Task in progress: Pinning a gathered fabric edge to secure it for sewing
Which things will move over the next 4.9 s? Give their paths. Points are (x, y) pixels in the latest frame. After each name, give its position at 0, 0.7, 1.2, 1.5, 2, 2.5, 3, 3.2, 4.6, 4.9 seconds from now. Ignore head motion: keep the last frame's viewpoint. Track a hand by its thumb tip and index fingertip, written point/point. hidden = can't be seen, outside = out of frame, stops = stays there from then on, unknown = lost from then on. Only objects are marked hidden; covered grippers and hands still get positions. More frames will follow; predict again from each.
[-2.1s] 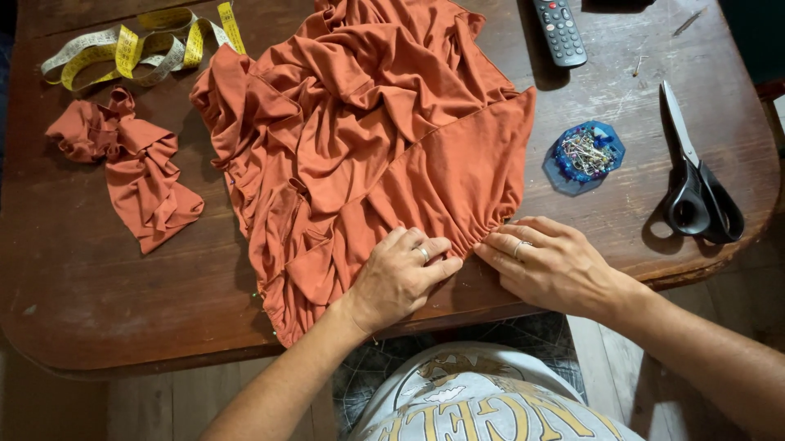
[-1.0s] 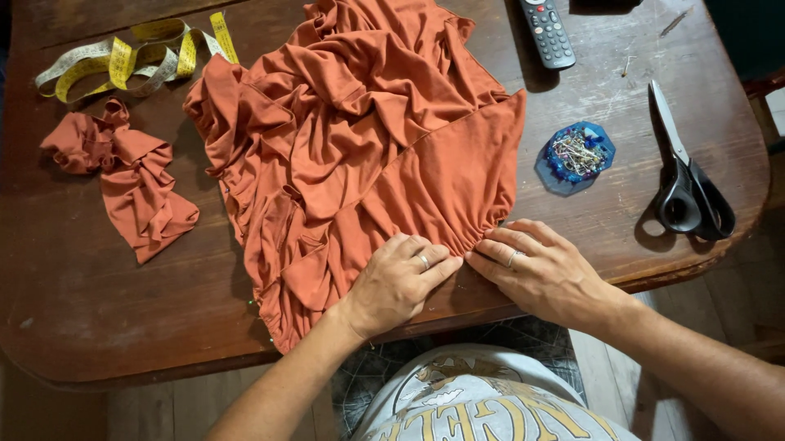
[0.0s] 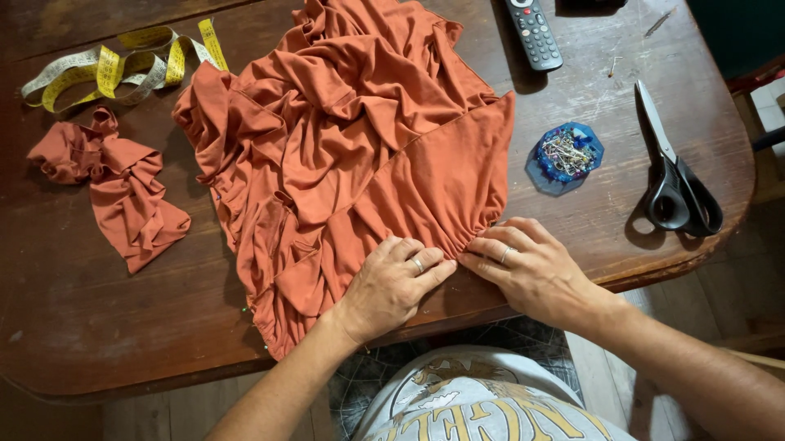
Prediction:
right hand: (486, 264)/(468, 261) (493, 268)/(469, 261) (490, 267)/(470, 262) (573, 165)/(564, 170) (577, 152)/(580, 153) (563, 154)/(566, 156) (578, 149)/(590, 155) (570, 156)/(590, 164) (602, 153)/(596, 151) (551, 241)/(546, 235)

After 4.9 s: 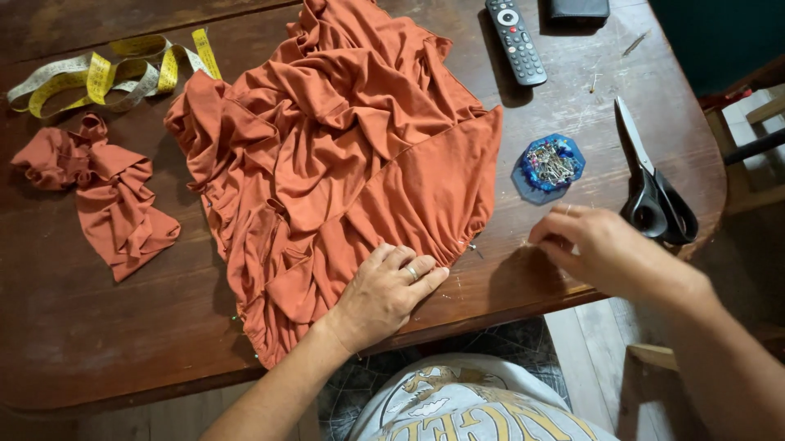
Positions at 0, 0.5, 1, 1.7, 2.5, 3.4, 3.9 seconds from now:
right hand: (538, 248)/(533, 242) (490, 256)/(487, 242) (462, 234)/(461, 223) (462, 252)/(458, 247) (456, 260)/(453, 255) stops

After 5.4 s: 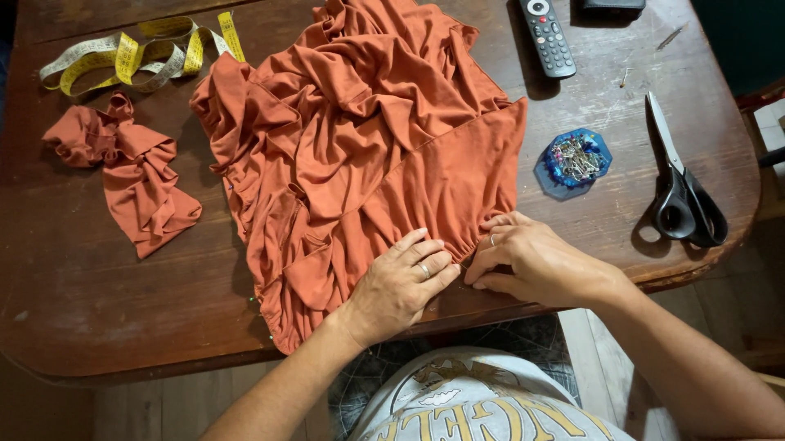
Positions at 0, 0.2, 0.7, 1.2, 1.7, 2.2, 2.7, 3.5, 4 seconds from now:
right hand: (474, 289)/(473, 284) (475, 287)/(473, 285) (480, 286)/(473, 286) (476, 283)/(472, 280) (473, 279)/(469, 270) (468, 278)/(469, 272) (471, 280)/(469, 273) (471, 279)/(473, 264) (473, 277)/(475, 263)

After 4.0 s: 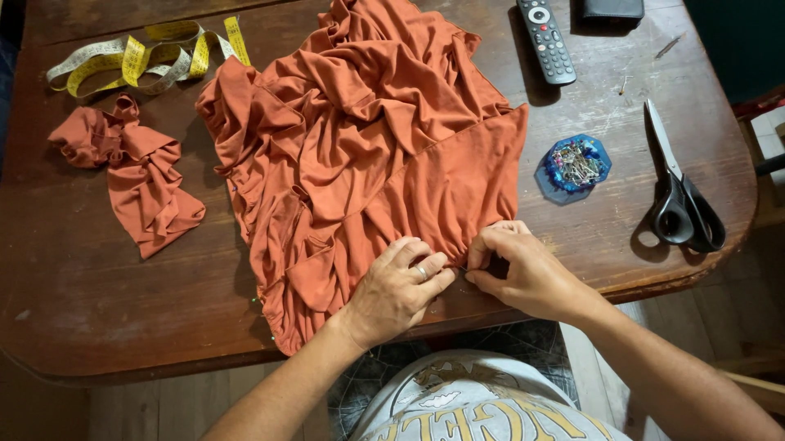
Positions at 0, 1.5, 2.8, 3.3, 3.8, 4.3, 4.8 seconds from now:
left hand: (443, 282)/(453, 274) (447, 295)/(464, 286) (393, 180)/(378, 169) (353, 166)/(348, 167) (351, 176)/(344, 169) (455, 279)/(457, 265) (451, 273)/(453, 262)
right hand: (473, 279)/(475, 265) (483, 291)/(489, 280) (475, 288)/(463, 273) (477, 286)/(464, 273) (478, 286)/(466, 273) (479, 292)/(480, 276) (482, 289)/(485, 272)

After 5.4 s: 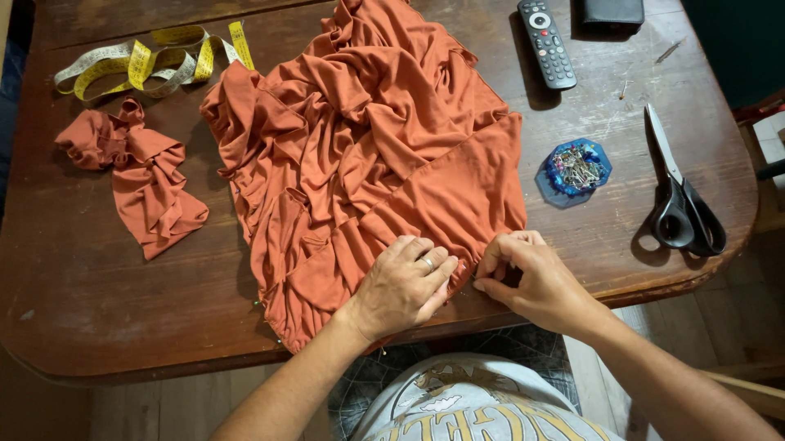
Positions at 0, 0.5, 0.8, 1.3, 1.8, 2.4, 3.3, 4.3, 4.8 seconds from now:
large orange gathered garment: (363, 175) (362, 175) (362, 175) (361, 176) (362, 176) (365, 177) (336, 153) (305, 158) (317, 155)
left hand: (452, 276)/(454, 263) (453, 277)/(456, 263) (450, 277)/(453, 263) (453, 279)/(457, 263) (449, 278)/(456, 262) (472, 298)/(470, 279) (328, 209)/(333, 191) (277, 230)/(279, 219) (291, 230)/(290, 225)
right hand: (478, 288)/(485, 271) (475, 276)/(489, 263) (475, 285)/(483, 268) (479, 286)/(474, 272) (480, 287)/(474, 277) (544, 250)/(536, 240) (449, 220)/(440, 186) (362, 104)/(350, 89) (384, 165)/(391, 139)

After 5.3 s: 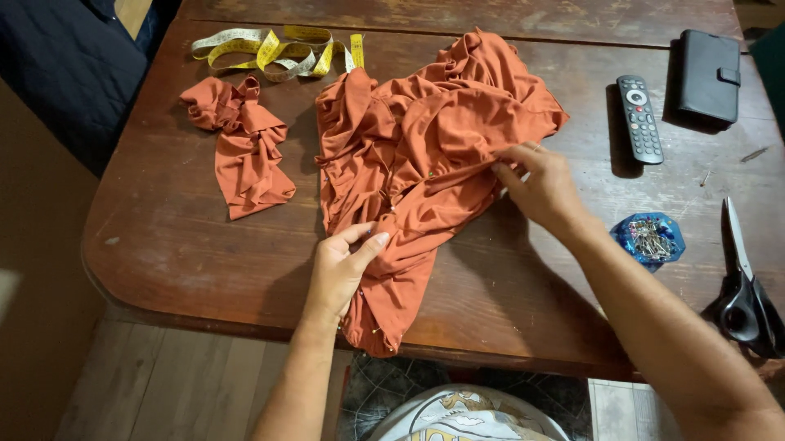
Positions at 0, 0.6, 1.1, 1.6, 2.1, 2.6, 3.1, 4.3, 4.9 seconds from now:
large orange gathered garment: (420, 168) (442, 120) (459, 49) (462, 50) (472, 172) (474, 190) (486, 186) stops
left hand: (389, 235)/(381, 221) (401, 60)/(406, 58) outside/(390, 4) (347, 40)/(352, 18) (409, 290)/(416, 283) (483, 351)/(477, 349) (518, 312)/(517, 302) (506, 276)/(528, 273) (509, 296)/(505, 298)
right hand: (496, 168)/(493, 158) (644, 10)/(633, 9) unknown

